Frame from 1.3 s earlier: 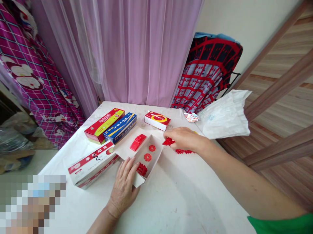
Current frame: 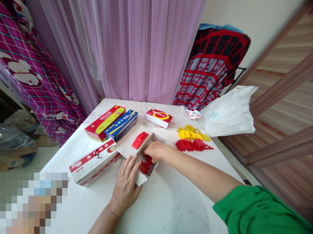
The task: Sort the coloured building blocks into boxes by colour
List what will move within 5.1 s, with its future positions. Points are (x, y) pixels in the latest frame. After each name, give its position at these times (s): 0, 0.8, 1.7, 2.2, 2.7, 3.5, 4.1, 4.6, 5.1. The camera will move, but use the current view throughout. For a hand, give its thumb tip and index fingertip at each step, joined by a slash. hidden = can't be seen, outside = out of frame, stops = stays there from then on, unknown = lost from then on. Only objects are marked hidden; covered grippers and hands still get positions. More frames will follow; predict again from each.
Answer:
small bunch of red snowflake discs: (148, 160) (149, 156) (152, 154) (152, 154) hidden hidden (152, 153) stops
few red snowflake discs: (209, 148) (209, 148) (209, 148) (209, 148) (209, 148) (209, 148) (209, 148) (203, 143) (208, 147)
right hand: (152, 163)/(147, 158) (153, 157)/(149, 153) (156, 147)/(154, 147) (155, 149)/(152, 148) (147, 164)/(145, 161) (145, 164)/(144, 160) (203, 139)/(200, 135) (202, 146)/(197, 135) (211, 150)/(204, 144)

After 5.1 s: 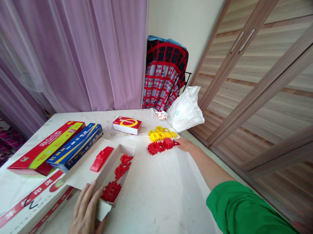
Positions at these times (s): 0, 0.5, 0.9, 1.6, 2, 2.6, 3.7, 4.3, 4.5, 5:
few red snowflake discs: (177, 144) (183, 149) (123, 157) (120, 169) (117, 175) (121, 166) (121, 166) hidden hidden hidden
bunch of red toothed blocks: (154, 148) (154, 148) (154, 148) (154, 148) (154, 148) (153, 149) (133, 147) (122, 165) (122, 166) (125, 159)
left hand: (104, 208)/(103, 189) (100, 211)/(103, 190) (97, 214)/(104, 190) (97, 215)/(104, 190) (97, 214)/(104, 190) (99, 210)/(104, 189) (98, 212)/(104, 189) stops
right hand: (179, 146)/(173, 142) (184, 150)/(182, 148) (128, 159)/(124, 155) (123, 165)/(120, 164) (122, 176)/(121, 171) (157, 149)/(147, 143) (136, 153)/(124, 147) (126, 163)/(118, 164) (125, 163)/(119, 165) (137, 140)/(130, 142)

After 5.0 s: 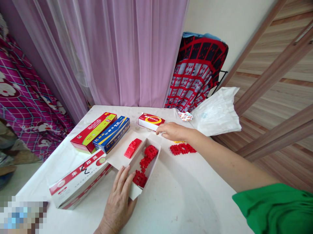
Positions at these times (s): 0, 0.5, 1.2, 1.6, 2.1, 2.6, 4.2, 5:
red toothed block cluster: (176, 150) (176, 149) (174, 145) (145, 162) (145, 167) (146, 164) stops
red toothed block stack: hidden hidden hidden (184, 147) (184, 147) hidden hidden (178, 149)
right hand: (164, 136)/(156, 137) (181, 155)/(172, 147) (177, 151)/(169, 142) (152, 166)/(143, 159) (151, 167)/(141, 163) (149, 154)/(146, 156) unknown

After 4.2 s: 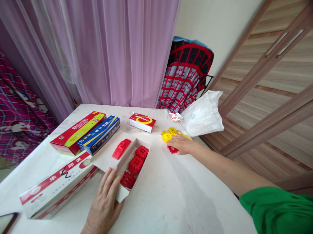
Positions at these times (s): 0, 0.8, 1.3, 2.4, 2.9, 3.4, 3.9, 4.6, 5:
red curved flat block: (121, 149) (121, 149) (121, 149) (121, 149) (130, 150) (129, 161) (128, 164) (128, 164) (139, 145)
red toothed block stack: hidden (167, 149) (128, 173) (132, 179) stops
left hand: (116, 194)/(122, 175) (114, 196)/(120, 173) (108, 201)/(115, 175) (112, 199)/(119, 174) (113, 199)/(123, 174) (115, 198)/(122, 175) (114, 198)/(122, 175) (113, 199)/(123, 175) (111, 200)/(123, 175)

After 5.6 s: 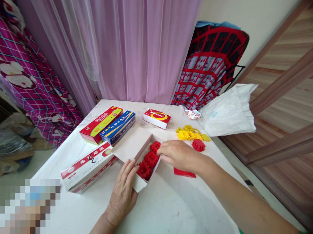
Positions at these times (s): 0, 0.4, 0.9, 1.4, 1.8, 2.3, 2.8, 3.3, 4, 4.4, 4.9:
open white cardboard box: (143, 158) (143, 158) (144, 158) (148, 159) stops
red gear block: (198, 144) (198, 144) (198, 144) (200, 145) (200, 142) (197, 143) (182, 134) (163, 148) (161, 149) (157, 155) (158, 161)
left hand: (127, 189)/(139, 167) (128, 188)/(140, 168) (128, 187)/(140, 169) (131, 185)/(142, 174) (135, 183)/(144, 172) (135, 185)/(145, 173) (135, 186)/(145, 173) (134, 186)/(146, 173) (136, 185)/(145, 174) stops
right hand: (163, 157)/(162, 161) (143, 167)/(141, 169) (146, 165)/(140, 167) (202, 142)/(201, 137) (196, 143)/(201, 138) (196, 146)/(196, 141) (179, 141)/(177, 131) (163, 154)/(160, 143) (162, 153)/(161, 145) (155, 163)/(156, 151) (167, 150)/(165, 145)

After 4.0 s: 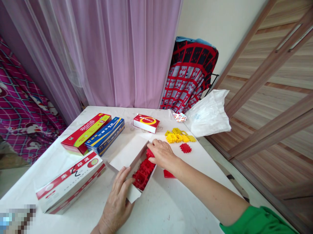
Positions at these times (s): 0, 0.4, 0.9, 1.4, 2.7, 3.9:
red gear block: (150, 154) (146, 161) (147, 166) stops
red gear block: (185, 148) (185, 148) (185, 148) (185, 148) (149, 160) (138, 175)
right hand: (151, 158)/(150, 150) (145, 169)/(145, 157) (155, 155)/(154, 150) (184, 148)/(189, 142) (150, 167)/(147, 153) (136, 182)/(136, 170)

